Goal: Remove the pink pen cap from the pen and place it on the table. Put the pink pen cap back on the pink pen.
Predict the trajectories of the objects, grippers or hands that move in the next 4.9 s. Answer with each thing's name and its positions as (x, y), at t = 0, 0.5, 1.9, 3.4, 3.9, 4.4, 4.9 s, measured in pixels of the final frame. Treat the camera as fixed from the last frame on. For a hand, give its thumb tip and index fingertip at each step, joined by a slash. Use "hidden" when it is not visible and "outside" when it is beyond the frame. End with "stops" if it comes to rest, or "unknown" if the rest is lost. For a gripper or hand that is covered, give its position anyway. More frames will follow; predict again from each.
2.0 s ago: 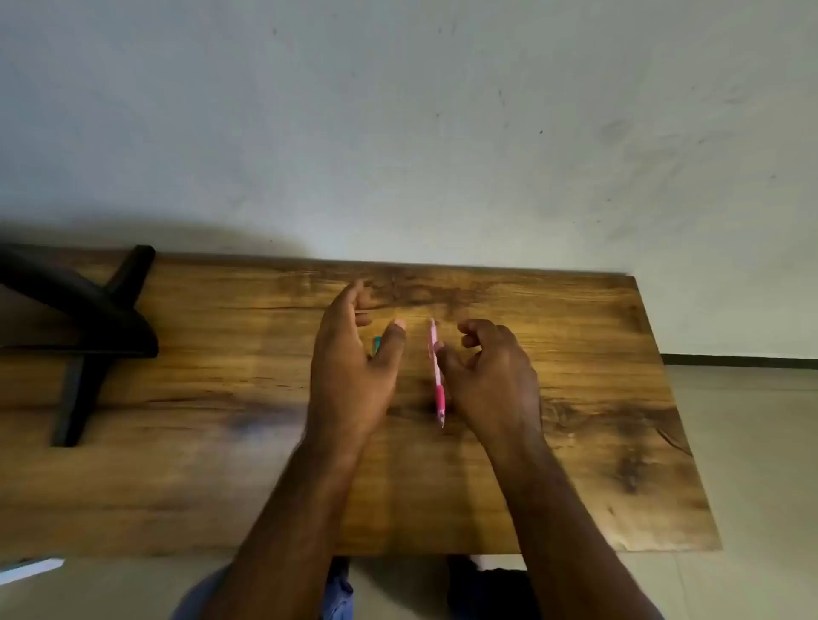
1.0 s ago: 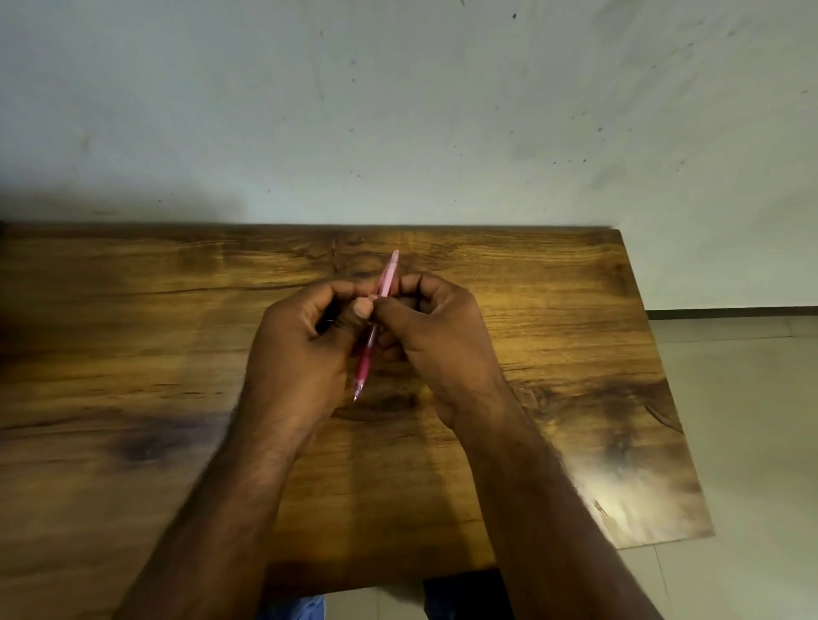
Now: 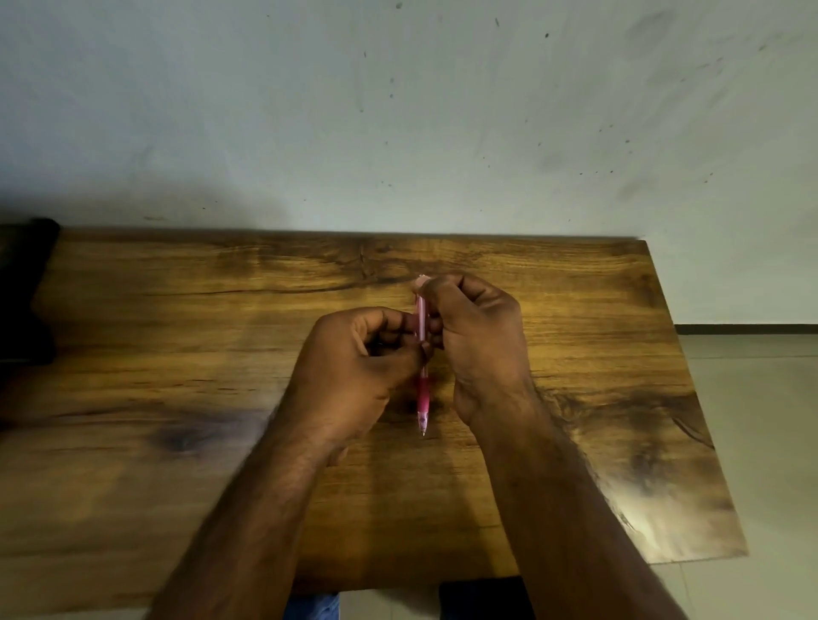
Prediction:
pink mechanical pencil: (423, 357) (406, 357) (417, 362) (411, 379) (406, 375) (405, 355) (407, 357)
small pink pencil cap: (422, 279) (442, 271) (435, 322) stops
tiny pencil eraser plug: hidden (411, 281) (430, 289) hidden hidden (465, 319) (465, 319)
left hand: (428, 349)/(432, 331) (410, 350)/(411, 332) (424, 362)/(424, 337) (422, 372)/(419, 350) (410, 363)/(409, 342) (399, 343)/(398, 329) (348, 325)/(338, 325)
right hand: (420, 284)/(417, 302) (453, 269)/(443, 284) (437, 278)/(433, 298) (454, 303)/(476, 327) (425, 321)/(435, 320) (401, 382)/(413, 373) (402, 385)/(417, 371)

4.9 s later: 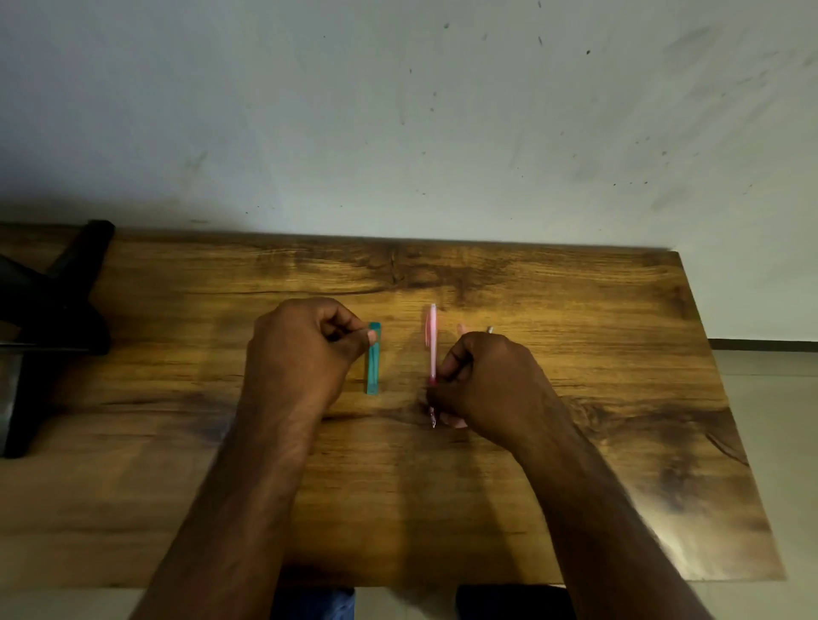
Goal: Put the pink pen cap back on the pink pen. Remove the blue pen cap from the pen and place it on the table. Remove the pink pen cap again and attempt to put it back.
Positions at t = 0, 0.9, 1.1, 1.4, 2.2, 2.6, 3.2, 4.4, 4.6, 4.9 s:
pink mechanical pencil: (432, 364) (429, 387) stops
teal lead refill case: (373, 362) (413, 330) (411, 332) (395, 329) (356, 316) (353, 322) (362, 294) (372, 340) (379, 339) (383, 340)
small teal case cap: (374, 327) (437, 311) (434, 313) (450, 299) (364, 370) stops
thin pencil lead: hidden hidden hidden hidden hidden hidden hidden (445, 300) (443, 304) (426, 317)
left hand: (375, 331)/(366, 331) (426, 337)/(421, 307) (425, 336)/(422, 309) (406, 334)/(404, 306) (369, 318)/(363, 293) (377, 321)/(377, 290) (385, 302)/(368, 255) (383, 336)/(368, 318) (385, 327)/(369, 304) (413, 314)/(404, 292)
right hand: (425, 391)/(441, 379) (446, 312)/(450, 301) (445, 310)/(450, 299) (455, 298)/(464, 287) (384, 333)/(372, 326) (402, 317)/(395, 301) (400, 320)/(390, 302) (459, 304)/(466, 273) (458, 306)/(465, 271) (438, 318)/(455, 254)

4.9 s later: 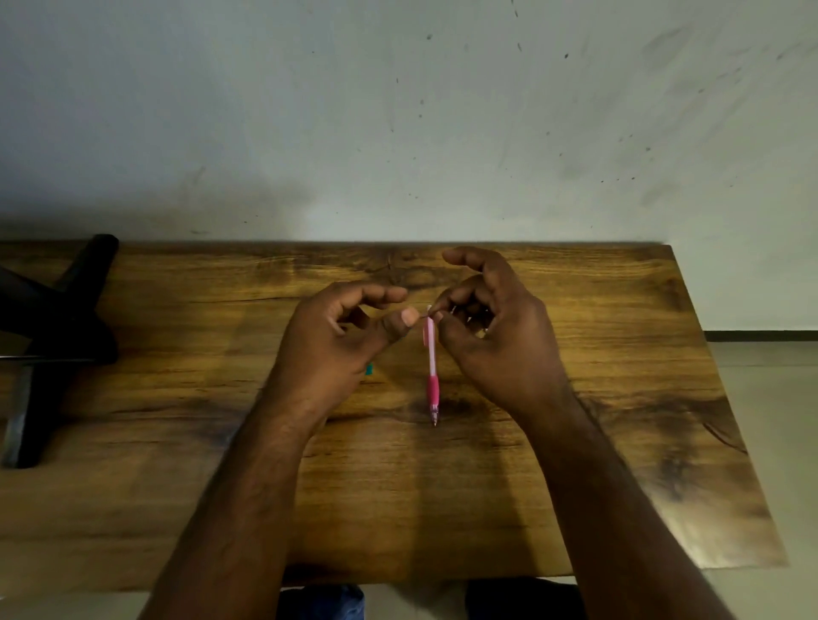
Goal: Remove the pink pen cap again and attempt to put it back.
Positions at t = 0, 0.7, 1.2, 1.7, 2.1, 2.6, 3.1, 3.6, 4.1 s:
pink mechanical pencil: (432, 366) (432, 366) (432, 366) (458, 356) (461, 292) (449, 285) (427, 284) (421, 287) (419, 275)
thin pencil lead: (426, 313) (425, 292) (474, 276) (502, 270) (513, 250) (498, 256) (486, 260) (474, 266) hidden
left hand: (413, 310)/(404, 290) (410, 293)/(415, 292) (429, 309)/(425, 320) (458, 359)/(436, 363) (429, 307)/(425, 281) (421, 305)/(416, 270) (412, 305)/(409, 276) (412, 308)/(409, 279) (401, 296)/(400, 270)
right hand: (437, 314)/(452, 251) (441, 302)/(437, 294) (490, 273)/(485, 277) (522, 262)/(516, 273) (538, 244)/(528, 252) (527, 247)/(512, 253) (514, 252)/(504, 254) (491, 260)/(483, 264) (480, 268)/(470, 267)

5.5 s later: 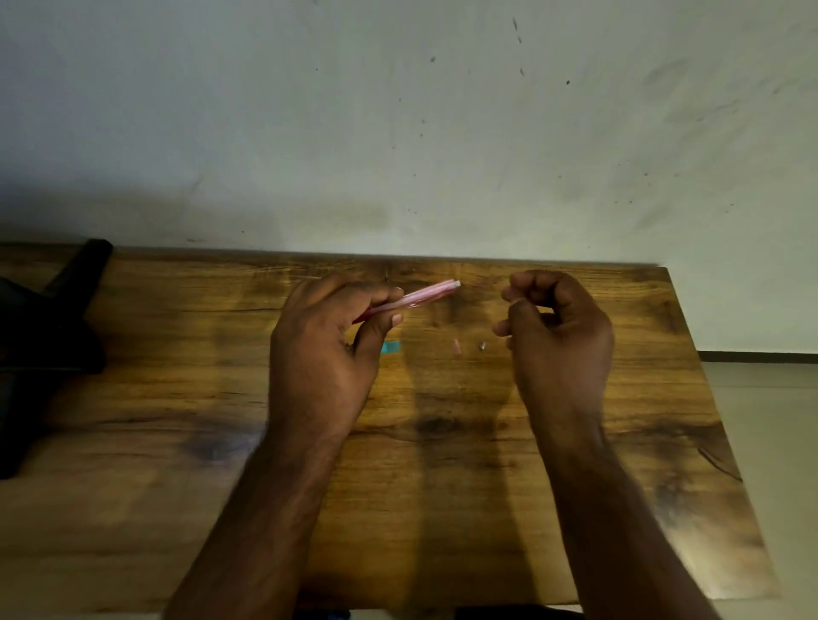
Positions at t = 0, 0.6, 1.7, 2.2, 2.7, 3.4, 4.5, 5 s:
small pink pencil cap: (458, 345) (458, 345) (458, 345) (458, 345) hidden hidden (472, 293) (465, 294)
tiny pencil eraser plug: (482, 346) hidden (474, 289) (467, 298) (459, 302) (447, 279) (459, 295) hidden
left hand: (395, 313)/(392, 288) (394, 313)/(395, 289) (402, 317)/(404, 291) (390, 316)/(398, 294) (386, 317)/(396, 298) (376, 307)/(382, 284) (391, 318)/(399, 296) (391, 317)/(399, 296)
right hand: (523, 298)/(517, 282) (484, 343)/(481, 345) (481, 300)/(478, 291) (477, 303)/(475, 295) (471, 312)/(467, 300) (447, 331)/(446, 311) (487, 293)/(485, 276) (478, 297)/(488, 281)

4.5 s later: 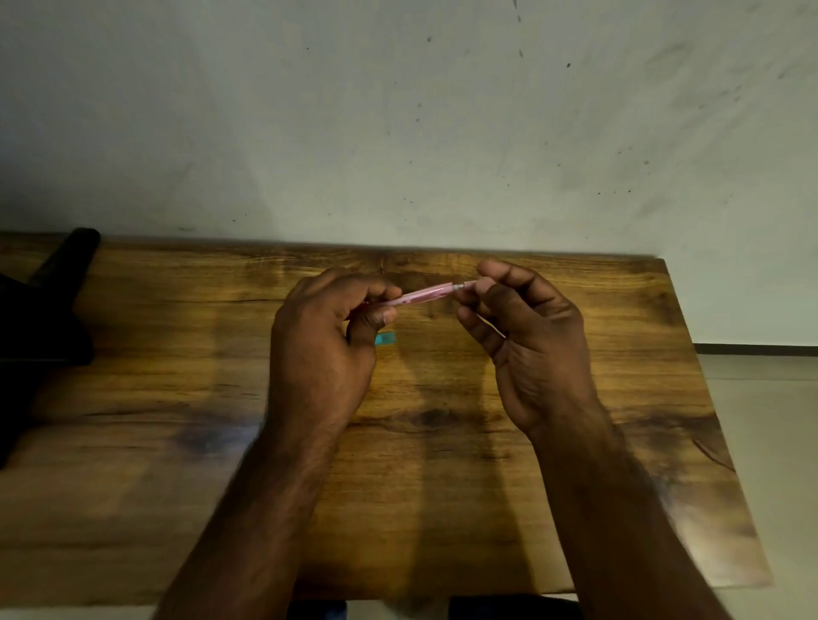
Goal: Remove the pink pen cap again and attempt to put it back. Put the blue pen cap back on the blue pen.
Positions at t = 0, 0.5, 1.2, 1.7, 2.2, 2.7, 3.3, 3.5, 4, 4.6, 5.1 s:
pink mechanical pencil: (399, 300) (399, 302) (402, 305) (430, 304) (440, 352) (442, 378) (442, 365) stops
small pink pencil cap: (469, 284) (462, 286) (459, 291) (463, 251) (433, 290) (432, 304) stops
teal lead refill case: (383, 339) (383, 339) (383, 339) (383, 339) (383, 339) (383, 339) (383, 339) (383, 339) (375, 343) (400, 326) (400, 328)
small teal case cap: hidden hidden hidden hidden hidden (353, 376) (390, 347) (403, 337) (434, 313) (435, 303) (430, 308)
left hand: (388, 309)/(396, 287) (388, 309)/(396, 287) (387, 312)/(397, 291) (431, 314)/(427, 291) (418, 329)/(421, 312) (343, 300)/(350, 295) (340, 304)/(350, 294) (357, 323)/(359, 302) (385, 338)/(375, 322) (412, 329)/(402, 307) (411, 329)/(404, 307)
right hand: (485, 285)/(483, 267) (475, 288)/(485, 272) (467, 297)/(475, 276) (456, 294)/(461, 277) (437, 333)/(447, 326) (431, 327)/(434, 322) (356, 371)/(352, 361) (387, 356)/(382, 345) (443, 315)/(444, 306) stops

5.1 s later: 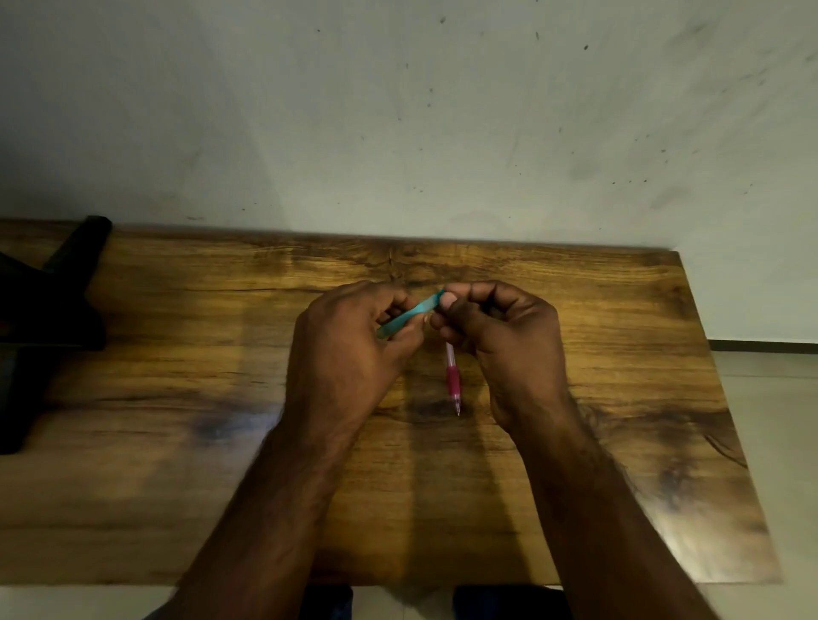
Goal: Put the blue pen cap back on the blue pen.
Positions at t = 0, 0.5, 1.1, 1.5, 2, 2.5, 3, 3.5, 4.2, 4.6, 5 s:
pink mechanical pencil: (451, 357) (451, 357) (445, 329) (518, 294) (546, 300) (538, 302) (539, 305) (534, 308) (531, 309) (526, 309) (516, 310)
small pink pencil cap: (441, 293) (441, 293) (440, 292) (570, 247) (617, 274) (608, 276) (612, 276) (603, 280) (600, 280) (596, 280) (583, 279)
teal lead refill case: (409, 316) (373, 320) (376, 333) stops
small teal case cap: (438, 298) (387, 304) (377, 314) hidden hidden hidden hidden (376, 323) stops
left hand: (420, 318)/(413, 297) (387, 318)/(369, 316) (393, 328)/(358, 345) (394, 291)/(366, 315) (405, 290)/(377, 323) (409, 292)/(384, 323) (410, 294)/(387, 326) (410, 298)/(388, 327) (413, 298)/(391, 325) (414, 298)/(392, 322) (408, 292)/(393, 290)
right hand: (450, 302)/(451, 291) (463, 298)/(463, 277) (439, 331)/(449, 298) (530, 272)/(517, 260) (620, 261)/(576, 293) (612, 264)/(573, 295) (616, 265)/(571, 292) (608, 267)/(570, 296) (605, 267)/(566, 296) (601, 267)/(561, 297) (587, 267)/(553, 299)

